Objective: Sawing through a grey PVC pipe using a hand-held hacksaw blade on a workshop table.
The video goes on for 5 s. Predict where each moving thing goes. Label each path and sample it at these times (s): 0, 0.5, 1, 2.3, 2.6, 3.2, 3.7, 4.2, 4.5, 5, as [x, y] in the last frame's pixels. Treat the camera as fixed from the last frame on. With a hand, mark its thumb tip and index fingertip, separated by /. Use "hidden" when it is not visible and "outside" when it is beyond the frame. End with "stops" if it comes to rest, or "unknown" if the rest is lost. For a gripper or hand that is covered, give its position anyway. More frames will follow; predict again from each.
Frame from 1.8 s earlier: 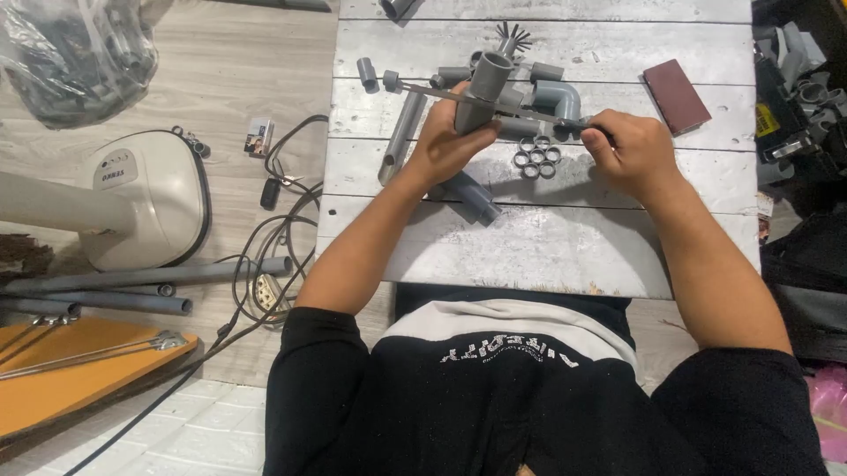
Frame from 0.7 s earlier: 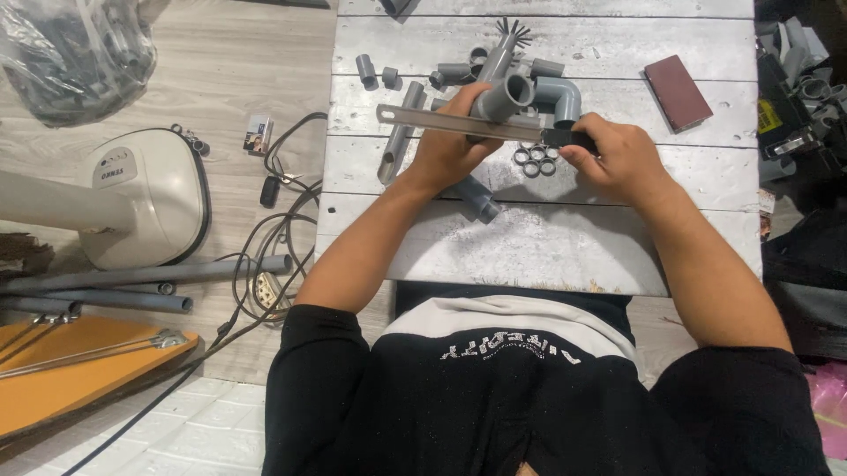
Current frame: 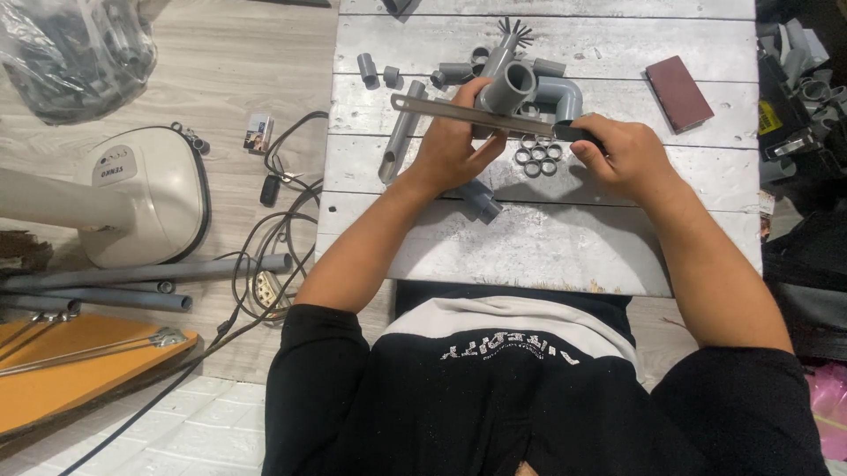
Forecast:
grey PVC pipe with sleeve: [502, 97] [492, 104] [504, 105] [497, 103] [502, 105] [480, 87] [482, 89] [484, 90] stops
hacksaw blade with black handle: [494, 119] [490, 128] [494, 120] [469, 111] [471, 107] [483, 103] [485, 105] stops
left hand: [506, 134]/[500, 88] [510, 132]/[487, 95] [513, 134]/[506, 95] [511, 128]/[498, 109] [509, 131]/[499, 107] [498, 116]/[482, 87] [497, 117]/[487, 95] [497, 117]/[486, 101] [497, 115]/[487, 98] [500, 122]/[494, 124]
right hand: [576, 144]/[572, 130] [577, 145]/[575, 139] [580, 142]/[578, 139] [544, 148]/[560, 143] [542, 153]/[559, 152] [559, 142]/[565, 136] [563, 140]/[565, 135] stops

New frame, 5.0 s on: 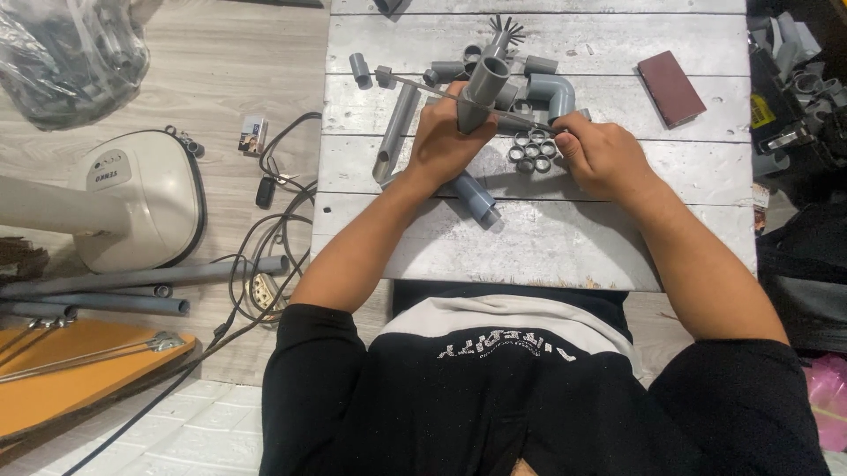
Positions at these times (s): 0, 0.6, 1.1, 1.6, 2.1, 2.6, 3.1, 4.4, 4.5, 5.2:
grey PVC pipe with sleeve: [480, 94] [485, 97] [486, 97] [472, 84] [452, 74] [507, 109] [491, 98] [466, 86] [507, 110] [477, 84]
hacksaw blade with black handle: [482, 107] [483, 109] [483, 109] [484, 100] [484, 95] [460, 116] [481, 111] [480, 106] [464, 106] [474, 100]
left hand: [493, 121]/[488, 123] [497, 122]/[489, 109] [498, 124]/[491, 113] [497, 114]/[485, 95] [478, 102]/[469, 101] [523, 138]/[510, 109] [511, 122]/[497, 95] [483, 122]/[469, 92] [517, 142]/[505, 112] [491, 110]/[480, 88]
right hand: [560, 136]/[558, 129] [557, 137]/[556, 131] [558, 138]/[557, 130] [565, 129]/[564, 127] [569, 128]/[586, 128] [542, 143]/[562, 141] [544, 140]/[566, 135] [549, 135]/[572, 139] [531, 142]/[553, 150] [551, 131]/[572, 135]

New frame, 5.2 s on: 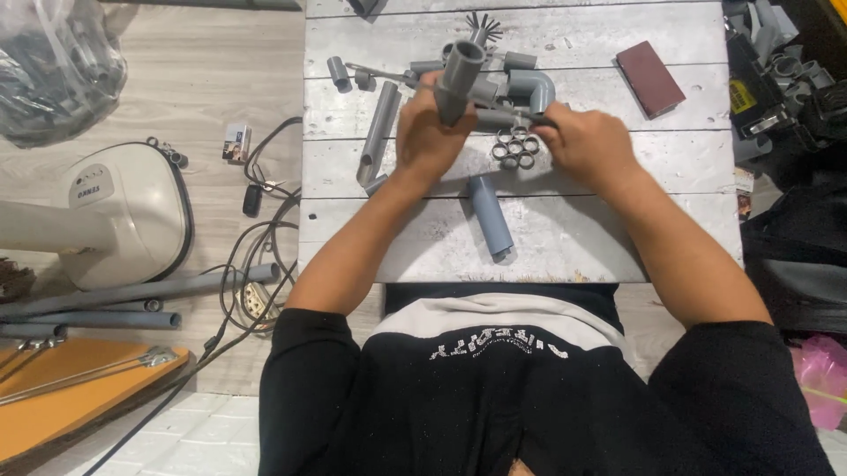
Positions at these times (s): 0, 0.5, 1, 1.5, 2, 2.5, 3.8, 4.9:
grey PVC pipe with sleeve: [457, 82] [475, 94] [491, 104] [492, 107] [496, 110] [491, 112] [466, 86] [483, 102]
left hand: [472, 107]/[460, 86] [490, 122]/[469, 94] [502, 136]/[485, 98] [499, 143]/[485, 111] [506, 143]/[490, 113] [508, 146]/[495, 111] [496, 117]/[475, 97] [492, 130]/[477, 105]
right hand: [533, 126]/[555, 128] [534, 130]/[553, 135] [525, 138]/[547, 134] [518, 141]/[537, 141] [514, 142]/[536, 144] [518, 145]/[539, 142] [532, 126]/[552, 127] [523, 135]/[537, 143]

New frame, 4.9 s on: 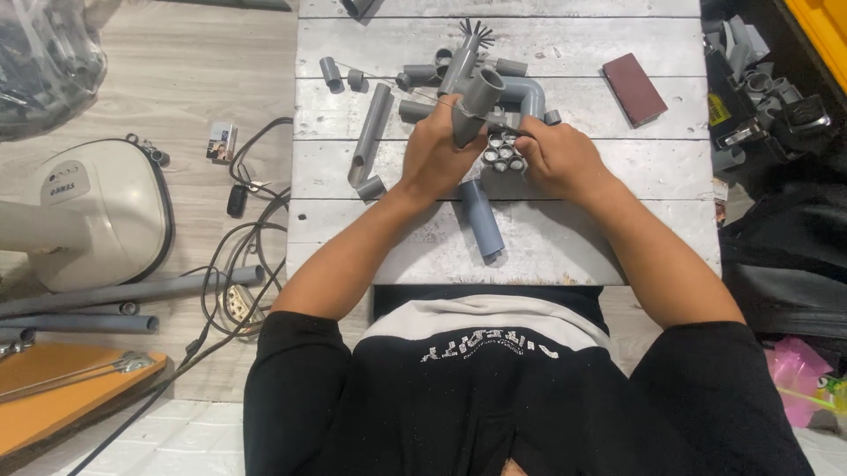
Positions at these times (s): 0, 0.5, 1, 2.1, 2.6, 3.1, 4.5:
grey PVC pipe with sleeve: [475, 104] [490, 119] [468, 101] [455, 94] [457, 93] [493, 114] [473, 109]
hacksaw blade with black handle: [443, 102] [450, 134] [465, 119] [454, 108] [460, 107] [437, 113] [454, 120]
left hand: [484, 132]/[469, 107] [498, 147]/[489, 117] [482, 128]/[471, 102] [478, 119]/[470, 120] [483, 117]/[464, 93] [497, 146]/[485, 114] [489, 139]/[475, 115]
right hand: [515, 138]/[528, 147] [521, 147]/[527, 149] [525, 136]/[537, 138] [531, 136]/[538, 143] [526, 132]/[540, 134] [519, 145]/[531, 147] [530, 146]/[544, 142]

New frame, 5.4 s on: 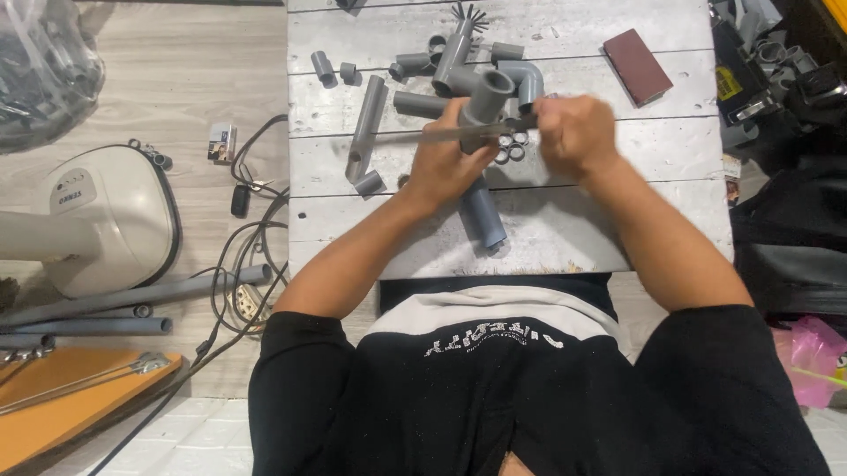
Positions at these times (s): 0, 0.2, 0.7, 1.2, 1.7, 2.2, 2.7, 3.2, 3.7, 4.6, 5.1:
grey PVC pipe with sleeve: [482, 110] [472, 102] [469, 101] [476, 107] [462, 103] [451, 91] [450, 88] [441, 87] [459, 98] [450, 95] [460, 98]
hacksaw blade with black handle: [474, 130] [457, 122] [490, 112] [506, 117] [482, 113] [454, 104] [481, 106] [502, 93] [477, 115] [467, 110] [473, 114]
left hand: [504, 144]/[491, 120] [492, 136]/[479, 110] [492, 127]/[477, 110] [491, 137]/[480, 108] [488, 137]/[475, 109] [476, 119]/[464, 108] [476, 115]/[471, 118] [467, 116]/[462, 122] [484, 123]/[474, 103] [474, 121]/[464, 95] [466, 125]/[461, 101]
right hand: [544, 112]/[548, 141] [559, 101]/[563, 130] [585, 72]/[586, 113] [573, 85]/[574, 117] [561, 99]/[560, 131] [548, 109]/[557, 136] [567, 100]/[567, 123] [594, 61]/[589, 107] [567, 84]/[567, 118] [570, 85]/[569, 120] [570, 93]/[580, 129]

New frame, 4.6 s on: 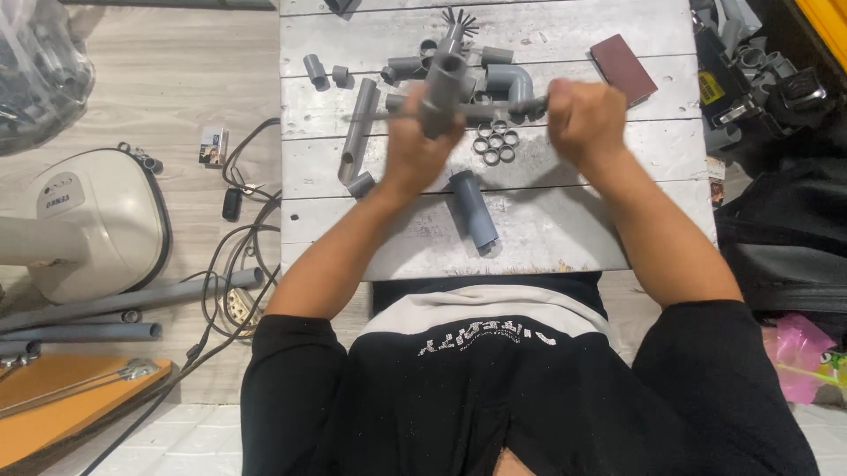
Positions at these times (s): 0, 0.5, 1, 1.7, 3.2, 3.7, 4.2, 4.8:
left hand: [465, 121]/[455, 96] [458, 125]/[452, 102] [460, 121]/[455, 125] [464, 126]/[454, 105] stops
right hand: [560, 86]/[559, 120] [560, 94]/[570, 129] [547, 98]/[561, 137] [551, 102]/[565, 136] [552, 103]/[565, 138] [552, 101]/[563, 138] [551, 99]/[564, 143] [550, 99]/[566, 144]

